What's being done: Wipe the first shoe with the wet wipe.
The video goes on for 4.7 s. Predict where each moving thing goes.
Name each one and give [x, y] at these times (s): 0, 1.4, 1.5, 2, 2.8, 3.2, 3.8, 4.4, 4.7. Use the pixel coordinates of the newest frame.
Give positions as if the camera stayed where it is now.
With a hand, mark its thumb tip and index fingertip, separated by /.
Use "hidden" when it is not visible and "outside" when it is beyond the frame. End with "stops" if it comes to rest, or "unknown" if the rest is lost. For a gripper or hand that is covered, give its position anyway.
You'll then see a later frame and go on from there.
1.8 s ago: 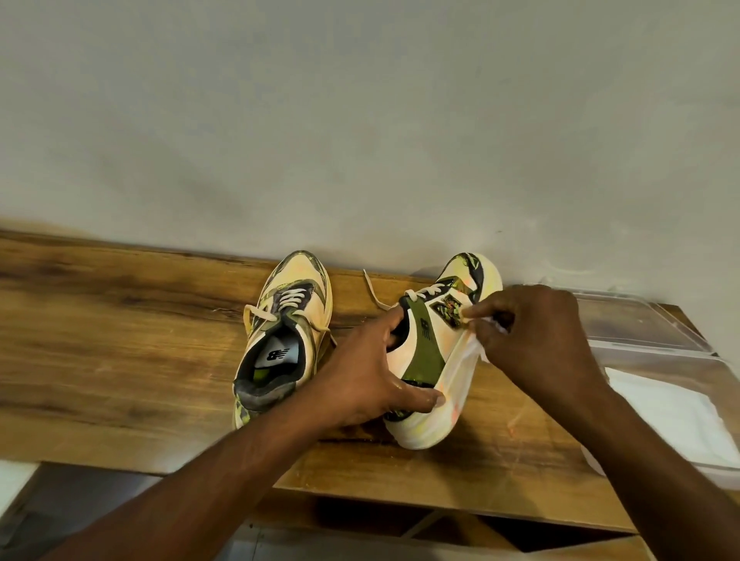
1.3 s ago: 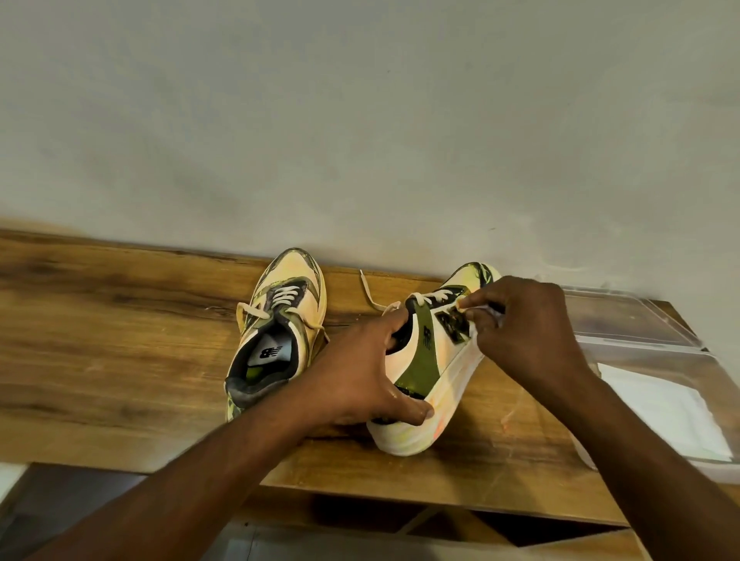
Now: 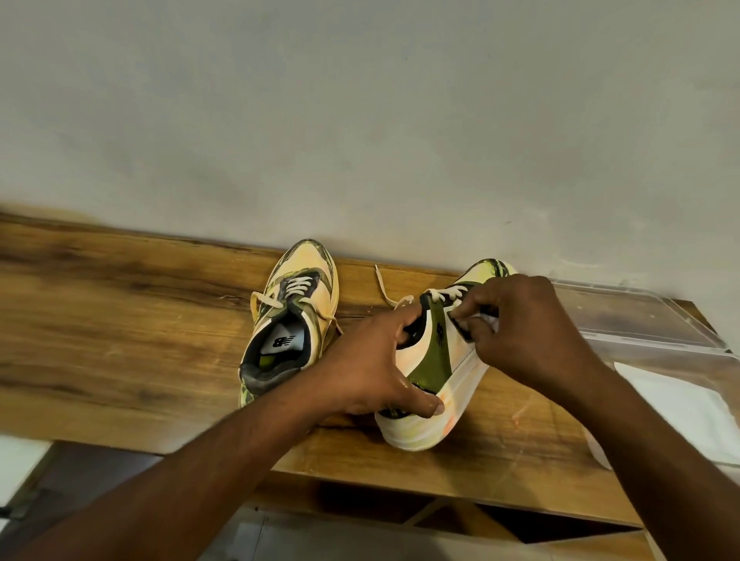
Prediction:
cream and green sneaker: [443, 352] [443, 355] [444, 356] [440, 354] [431, 341] [433, 344] [421, 353] [419, 359] [426, 354]
white wet wipe: [474, 322] [486, 319] [490, 320] [488, 313] [456, 351] [470, 325] [483, 325] [477, 344] [475, 335]
left hand: [447, 415]/[442, 311] [442, 419]/[439, 312] [444, 422]/[441, 313] [441, 415]/[442, 312] [415, 395]/[417, 312] [422, 403]/[422, 312] [435, 354]/[425, 320] [409, 341]/[398, 330] [441, 324]/[414, 319]
right hand: [471, 324]/[452, 315] [484, 326]/[461, 322] [488, 326]/[466, 322] [481, 321]/[463, 315] [442, 347]/[429, 334] [461, 330]/[448, 317] [480, 311]/[473, 297] [466, 329]/[464, 323] [467, 330]/[466, 316]

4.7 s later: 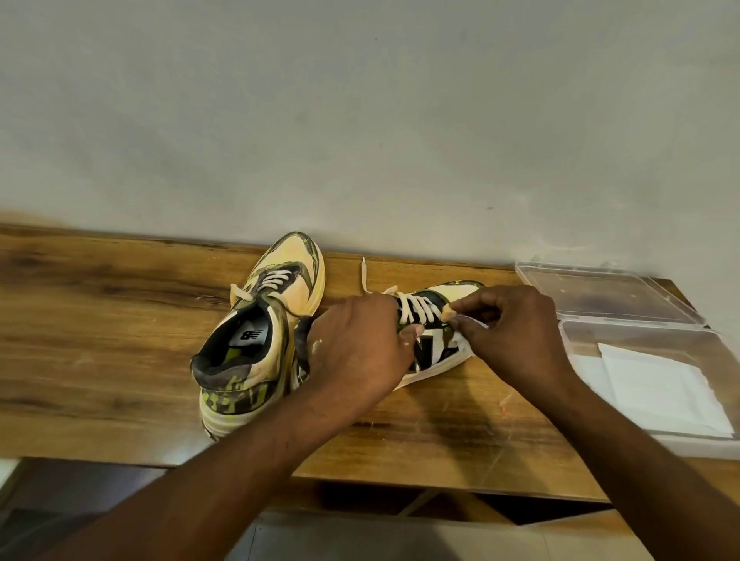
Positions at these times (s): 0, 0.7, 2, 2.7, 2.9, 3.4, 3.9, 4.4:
white wet wipe: [460, 323] [437, 339] [481, 320] [452, 338] [462, 332] [448, 349] [442, 375] [459, 357]
left hand: [425, 314]/[398, 310] [404, 316]/[394, 304] stops
right hand: [452, 318]/[451, 305] [434, 346]/[424, 338] [467, 321]/[462, 316] [441, 340]/[433, 331] [451, 335]/[445, 329] [433, 354]/[426, 342] [433, 373]/[428, 365] [451, 353]/[445, 346]

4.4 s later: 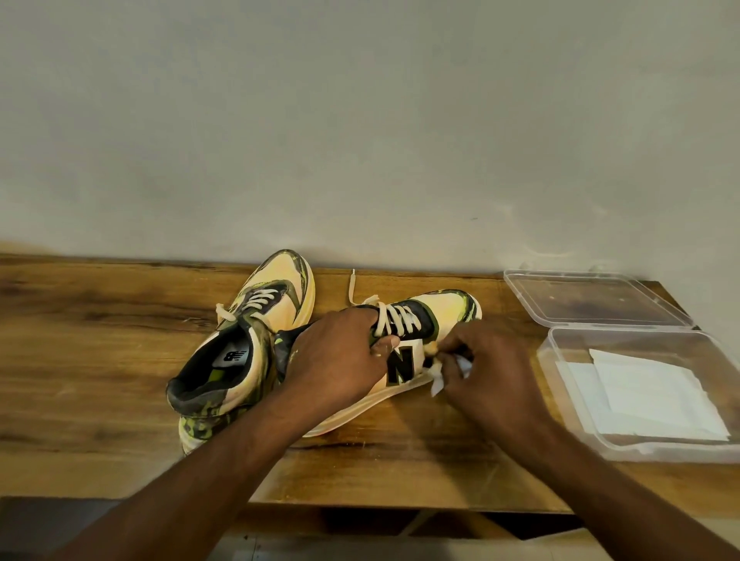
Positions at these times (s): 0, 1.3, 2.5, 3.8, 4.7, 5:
white wet wipe: [447, 369] [465, 328] [446, 334] [452, 322] [494, 338] [477, 353]
left hand: [395, 329]/[385, 318] [399, 338]/[390, 324] [405, 350]/[397, 340] stops
right hand: [439, 365]/[433, 359] [455, 325]/[451, 320] [431, 333]/[423, 327] [440, 323]/[433, 316] [482, 351]/[471, 321] [465, 359]/[451, 353]

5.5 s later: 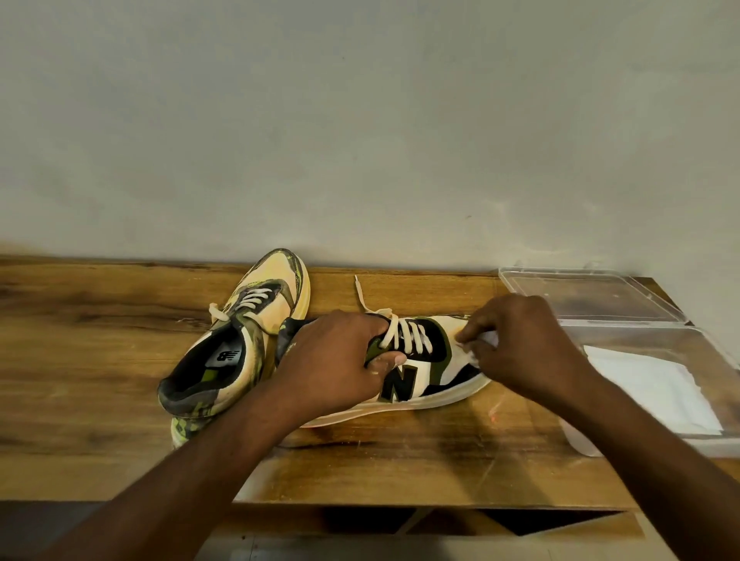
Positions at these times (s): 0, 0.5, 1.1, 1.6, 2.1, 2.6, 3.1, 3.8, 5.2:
cream and green sneaker: [393, 369] [394, 368] [392, 369] [393, 369] [400, 366] [399, 366] [398, 367] [401, 363] [409, 383]
white wet wipe: [481, 344] [474, 322] [462, 328] [484, 334] [486, 321] [479, 316] [461, 324] [488, 317] [518, 315]
right hand: [472, 345]/[456, 341] [489, 333]/[473, 324] [460, 333]/[442, 333] [476, 345]/[457, 342] [499, 328]/[482, 320] [493, 318]/[476, 312] [470, 329]/[451, 327] [503, 321]/[485, 313] [518, 311]/[507, 300]

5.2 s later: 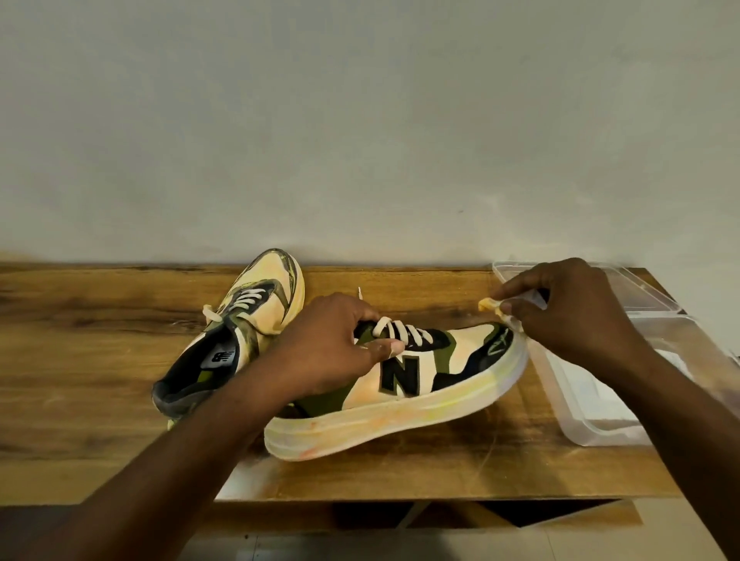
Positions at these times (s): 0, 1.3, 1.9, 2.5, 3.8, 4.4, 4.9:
cream and green sneaker: [397, 382] [374, 345] [373, 348] [404, 359] [366, 339] stops
white wet wipe: [505, 311] [477, 308] [466, 319] [506, 325] [416, 395] [403, 403] [382, 438]
left hand: [401, 338]/[386, 351] [373, 309]/[362, 313] [373, 314]/[362, 319] [411, 391]/[406, 325] [386, 335]/[340, 314] stops
right hand: [505, 307]/[494, 296] [475, 311]/[463, 304] [456, 320]/[446, 313] [491, 333]/[492, 331] [402, 395]/[400, 373] [387, 415]/[384, 404] [367, 451]/[357, 445]

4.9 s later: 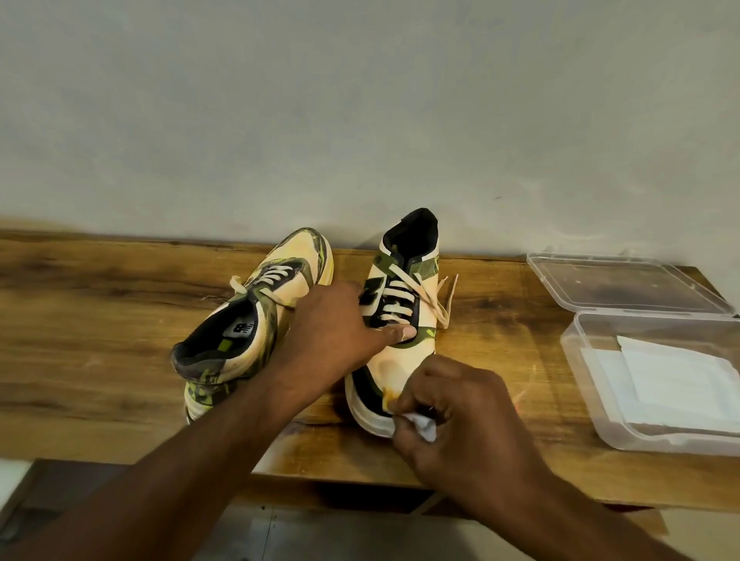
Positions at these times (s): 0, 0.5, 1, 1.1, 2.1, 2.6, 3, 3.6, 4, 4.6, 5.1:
cream and green sneaker: [397, 318] [397, 319] [397, 320] [399, 318] [422, 325] [425, 322] [423, 324] [432, 310] [431, 304] [432, 297] [433, 294]
white wet wipe: [416, 421] [431, 388] [435, 386] [414, 423] [449, 360] [432, 370] [467, 332] [424, 374] [437, 352] [407, 360] [363, 343]
left hand: [415, 323]/[373, 300] [415, 323]/[372, 294] [418, 325]/[370, 292] [418, 327]/[375, 292] [421, 430]/[405, 298] [390, 409]/[407, 288] [388, 404]/[406, 296] [388, 387]/[403, 297] [386, 384]/[404, 300] [384, 377]/[404, 291] [384, 384]/[387, 270]
right hand: [399, 433]/[391, 426] [411, 397]/[402, 383] [416, 396]/[405, 379] [394, 427]/[379, 415] [434, 364]/[432, 357] [417, 375]/[408, 354] [447, 334]/[445, 320] [405, 378]/[396, 362] [422, 356]/[414, 339] [385, 369]/[365, 350] [378, 365]/[350, 353]

